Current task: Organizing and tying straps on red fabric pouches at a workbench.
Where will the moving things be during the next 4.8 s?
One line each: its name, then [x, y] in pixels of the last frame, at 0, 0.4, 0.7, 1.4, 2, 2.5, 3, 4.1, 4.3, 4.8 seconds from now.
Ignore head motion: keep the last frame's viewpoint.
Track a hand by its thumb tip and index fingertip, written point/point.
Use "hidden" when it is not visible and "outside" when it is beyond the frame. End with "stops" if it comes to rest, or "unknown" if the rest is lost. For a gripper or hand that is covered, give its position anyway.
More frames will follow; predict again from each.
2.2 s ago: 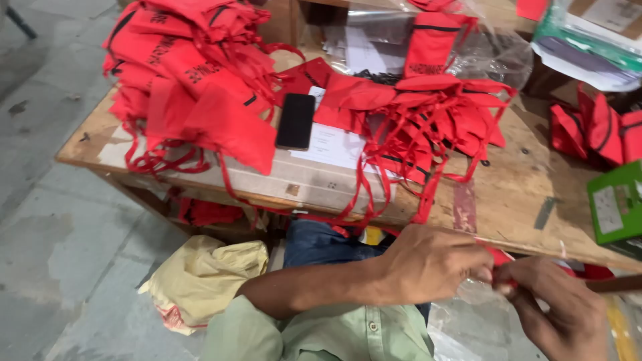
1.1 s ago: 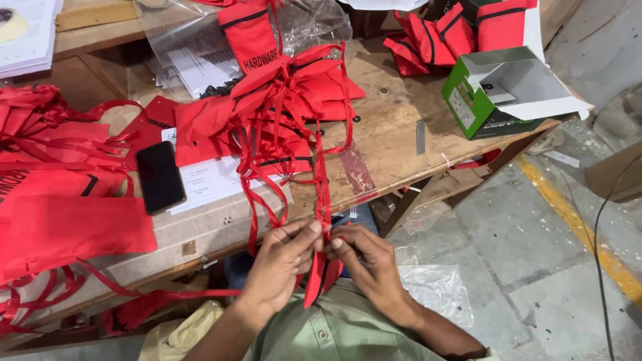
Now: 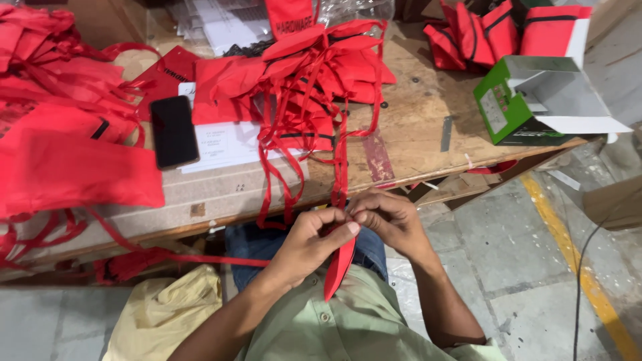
red HARDWARE pouch: [339, 263] [329, 270] [329, 273] [329, 269] [339, 262] [342, 258] [344, 249] [351, 258] [345, 262] [344, 265]
long red ribbon strap: [216, 261] [209, 258] [213, 250] [221, 250] [223, 268] [222, 262] [215, 248] [198, 259] [205, 249] [208, 255]
left hand: [355, 227]/[356, 233] [328, 231]/[326, 219] [324, 235]/[320, 218] [319, 226]/[314, 219] [317, 228]/[319, 228] [325, 226]/[330, 223] [325, 217]/[324, 214] [342, 236]/[338, 225] [325, 228]/[322, 228] [327, 236]/[323, 216]
right hand: [357, 218]/[355, 213] [335, 210]/[336, 210] [331, 210]/[328, 212] [326, 225]/[318, 216] [335, 238]/[339, 219] [348, 223]/[348, 207] [367, 201]/[365, 202] [348, 203]/[347, 199] [334, 203]/[331, 201] [331, 208]/[327, 211]

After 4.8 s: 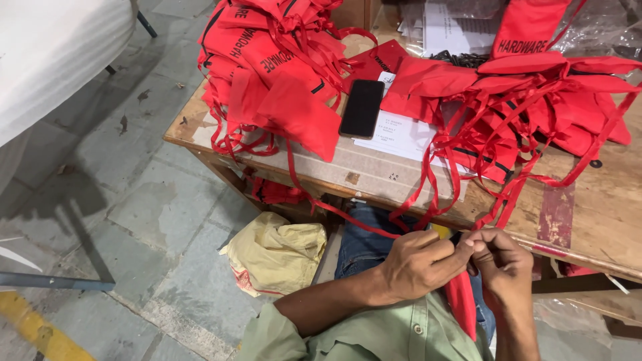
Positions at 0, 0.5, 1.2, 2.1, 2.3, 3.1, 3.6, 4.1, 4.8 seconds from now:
red HARDWARE pouch: [461, 299] [458, 297] [458, 305] [463, 292] [467, 293] outside outside stops
long red ribbon strap: [351, 221] [359, 225] [361, 232] [361, 224] [355, 229] [401, 226] [395, 232] [391, 227] [383, 226]
left hand: [464, 259]/[472, 239] [462, 257]/[459, 248] [457, 272]/[458, 265] [451, 251]/[454, 249] [457, 257]/[459, 255] [520, 251]/[522, 251] [490, 261]/[494, 255] [496, 264]/[501, 258] [491, 264]/[495, 260]
right hand: [474, 239]/[468, 240] [467, 263]/[469, 249] [468, 279]/[470, 273] [500, 274]/[503, 273] [505, 275]/[509, 274] outside [610, 292]/outside [608, 284]/outside [608, 251]/outside

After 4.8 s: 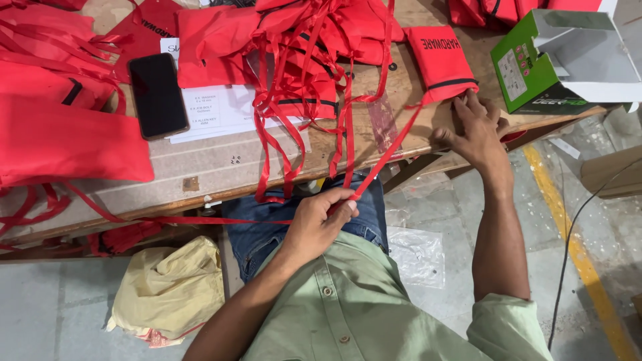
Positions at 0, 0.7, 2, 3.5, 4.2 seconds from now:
long red ribbon strap: [241, 222] [242, 227] [259, 251] [249, 244] [245, 247]
gray metal cutter blade: hidden [442, 118] [357, 234] [371, 241] [358, 225]
left hand: [352, 204]/[354, 196] [352, 206]/[354, 199] [341, 253]/[338, 243] [371, 257]/[376, 217] [360, 242]/[359, 229]
right hand: [426, 141]/[452, 101] [432, 130]/[447, 101] [365, 240]/[359, 228] [389, 247]/[379, 238] [392, 232]/[380, 229]

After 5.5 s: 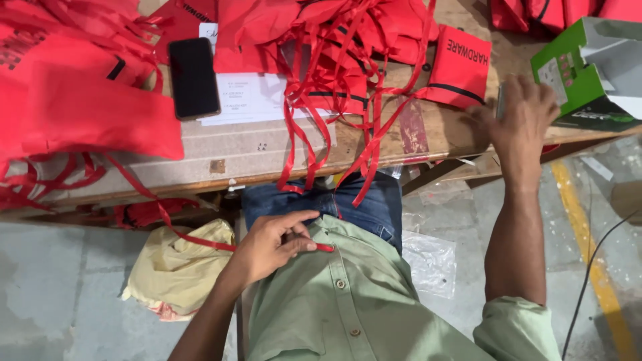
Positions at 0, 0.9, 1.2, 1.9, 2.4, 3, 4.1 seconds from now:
red HARDWARE pouch: [458, 68] outside outside hidden hidden hidden hidden
red HARDWARE pouch: hidden hidden hidden outside [427, 124] stops
long red ribbon strap: [209, 243] [217, 241] [212, 235] [218, 235] [231, 229] [265, 217] [264, 209]
left hand: [308, 243]/[314, 213] [330, 245]/[335, 221] [327, 243]/[332, 221] [333, 246]/[337, 231] [358, 235]/[358, 231] [396, 206]/[392, 199] [392, 210]/[382, 208]
right hand: [472, 110]/[503, 83] outside outside outside [489, 126]/[481, 116] [406, 213]/[400, 199] [388, 220]/[390, 214]

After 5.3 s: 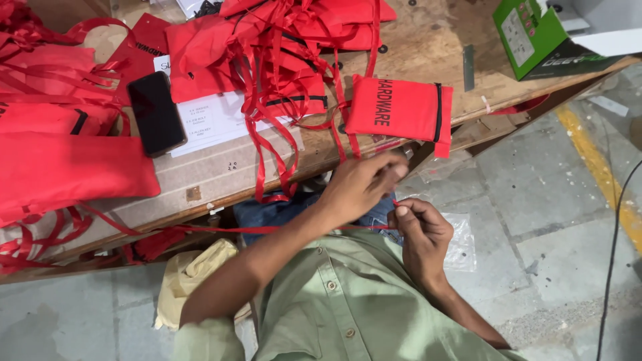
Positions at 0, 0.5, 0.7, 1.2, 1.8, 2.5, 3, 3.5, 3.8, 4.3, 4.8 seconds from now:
red HARDWARE pouch: [399, 110] [403, 108] [388, 116] [378, 131] [379, 130] [380, 130] [379, 129] [379, 130] [378, 129] [370, 133] [376, 131]
long red ribbon strap: [263, 230] [244, 233] [243, 232] [320, 231] [324, 233] [327, 231] [328, 231] [325, 225] [268, 230] [265, 224] [259, 226]
left hand: [403, 175]/[399, 168] [446, 154]/[448, 131] [410, 163]/[416, 146] [366, 196]/[383, 172] [366, 190]/[379, 174] [366, 184]/[371, 175] [367, 183]/[370, 174] [367, 183]/[371, 169] [368, 187]/[371, 169] [348, 178]/[346, 174] [340, 174]/[337, 175]
right hand: [399, 213]/[395, 209] [403, 214]/[397, 211] [403, 212]/[397, 208] [395, 210]/[390, 208] [389, 209]/[386, 209] [390, 207]/[385, 206] [378, 200]/[379, 192] [374, 194]/[396, 178] [369, 191]/[396, 160] [363, 194]/[376, 164] [356, 193]/[359, 176]

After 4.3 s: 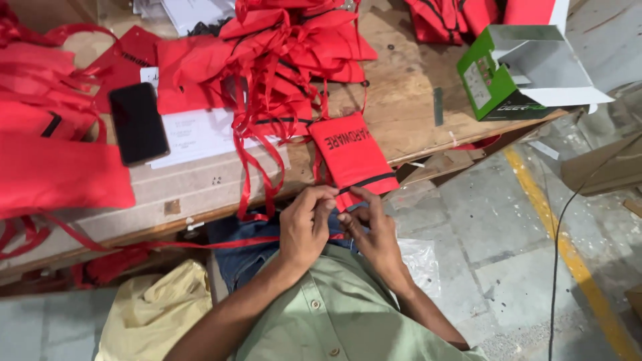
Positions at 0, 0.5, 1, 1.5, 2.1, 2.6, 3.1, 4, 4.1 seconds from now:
red HARDWARE pouch: [352, 158] [358, 158] [354, 160] [346, 159] [325, 274] [279, 215] [285, 238] [301, 233] [296, 241]
long red ribbon strap: [246, 242] [239, 244] [235, 246] [217, 250] [148, 252] [119, 263] [118, 258] [143, 281] [138, 275]
left hand: [332, 198]/[330, 194] [324, 195]/[320, 196] [332, 207]/[327, 205] [332, 215]/[328, 202] [310, 241]/[304, 231] [291, 222]/[285, 210] [290, 221]/[281, 227] [290, 230]/[302, 220] [295, 229]/[307, 220]
right hand: [343, 216]/[356, 188] [338, 214]/[341, 198] [339, 224]/[345, 197] [364, 187]/[364, 176] [378, 215]/[364, 204] [324, 246]/[319, 240] [321, 237]/[314, 226] [324, 225]/[321, 219] [321, 222]/[319, 218]

